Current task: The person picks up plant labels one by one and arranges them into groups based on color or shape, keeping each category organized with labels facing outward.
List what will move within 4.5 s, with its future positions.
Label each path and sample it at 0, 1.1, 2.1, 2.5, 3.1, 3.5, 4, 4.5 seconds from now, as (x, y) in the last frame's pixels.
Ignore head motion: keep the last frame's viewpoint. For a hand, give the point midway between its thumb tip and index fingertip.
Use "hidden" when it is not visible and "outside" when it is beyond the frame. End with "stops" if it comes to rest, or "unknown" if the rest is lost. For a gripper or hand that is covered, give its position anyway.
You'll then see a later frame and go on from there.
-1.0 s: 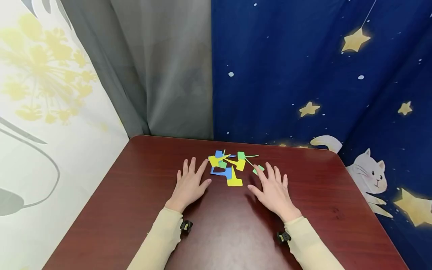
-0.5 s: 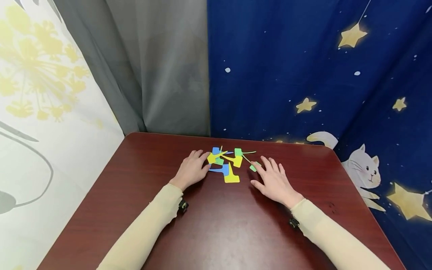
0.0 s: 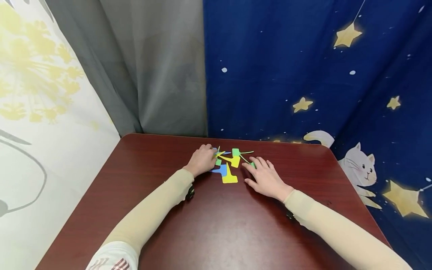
yellow T-shaped plant label: (219, 154) hidden hidden hidden hidden (156, 167) (155, 173) (152, 177)
left hand: (213, 154) (220, 150) (208, 153) (193, 152) (160, 164) (147, 178) (145, 187) (141, 190)
right hand: (240, 172) (238, 171) (239, 168) (240, 169) (236, 169) (234, 170) (232, 170) (227, 168)

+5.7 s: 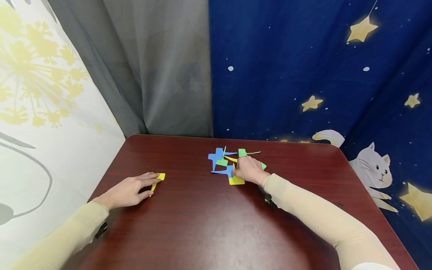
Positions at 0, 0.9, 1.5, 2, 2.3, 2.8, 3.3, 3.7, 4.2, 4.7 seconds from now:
yellow T-shaped plant label: (236, 180) (236, 177) (228, 172) (217, 170) (210, 171) (202, 171) (193, 175) (185, 176) (182, 178) (179, 178)
right hand: (233, 175) (229, 170) (224, 167) (215, 169) (208, 171) (201, 169) (192, 171) (185, 171) (181, 174) (178, 176)

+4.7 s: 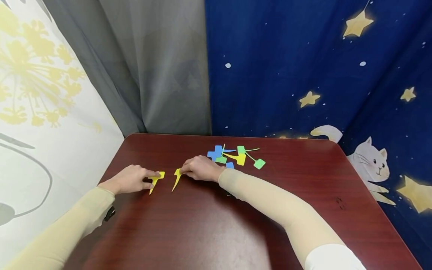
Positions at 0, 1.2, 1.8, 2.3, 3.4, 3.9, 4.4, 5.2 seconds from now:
yellow T-shaped plant label: (178, 175) (173, 179) (169, 178) (167, 179) (170, 178) stops
yellow T-shaped plant label: (240, 159) (240, 159) (240, 159) (240, 159) (240, 159) (240, 159) (240, 159) (227, 154)
left hand: (152, 183) (153, 183) (153, 182) (154, 179) (160, 180) (163, 183) stops
right hand: (178, 174) (173, 178) (170, 179) (167, 181) (171, 175) (199, 157) (221, 152) (225, 156)

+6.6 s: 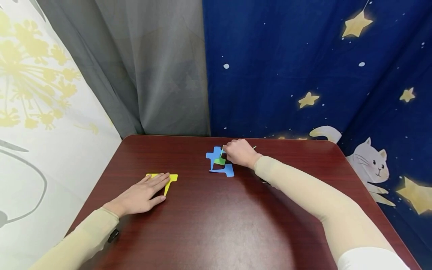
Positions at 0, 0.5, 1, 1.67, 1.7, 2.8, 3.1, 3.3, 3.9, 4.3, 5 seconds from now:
yellow T-shaped plant label: hidden hidden hidden (205, 151) (205, 151) (190, 169) (186, 173) (187, 176) (184, 179) stops
right hand: (224, 152) (221, 152) (216, 151) (203, 153) (202, 153) (188, 169) (185, 173) (183, 174) (183, 180) stops

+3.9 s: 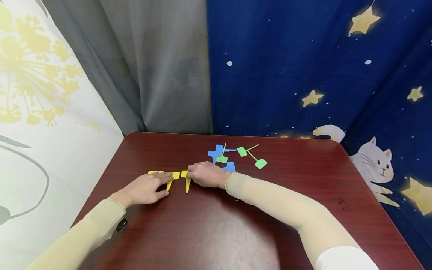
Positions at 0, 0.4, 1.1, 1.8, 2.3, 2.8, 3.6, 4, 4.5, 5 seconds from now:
green thin-stemmed plant label: (222, 158) (222, 158) (222, 158) (222, 158) (222, 158) (223, 159) (224, 155) (222, 156) (223, 155) (208, 163)
left hand: (166, 184) (166, 184) (167, 185) (175, 185) (181, 188) unknown
right hand: (185, 178) (185, 178) (183, 180) (202, 160) (215, 151) (219, 150) (227, 154) (227, 158) (220, 156) (208, 169)

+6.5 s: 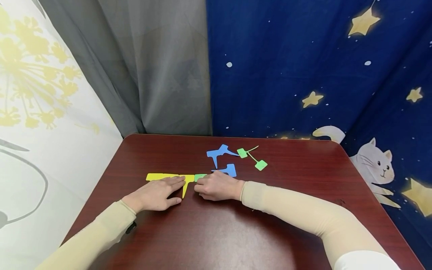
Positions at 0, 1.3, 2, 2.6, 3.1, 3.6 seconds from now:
right hand: (197, 193) (199, 183) (214, 170) (233, 157) (244, 152) (246, 155)

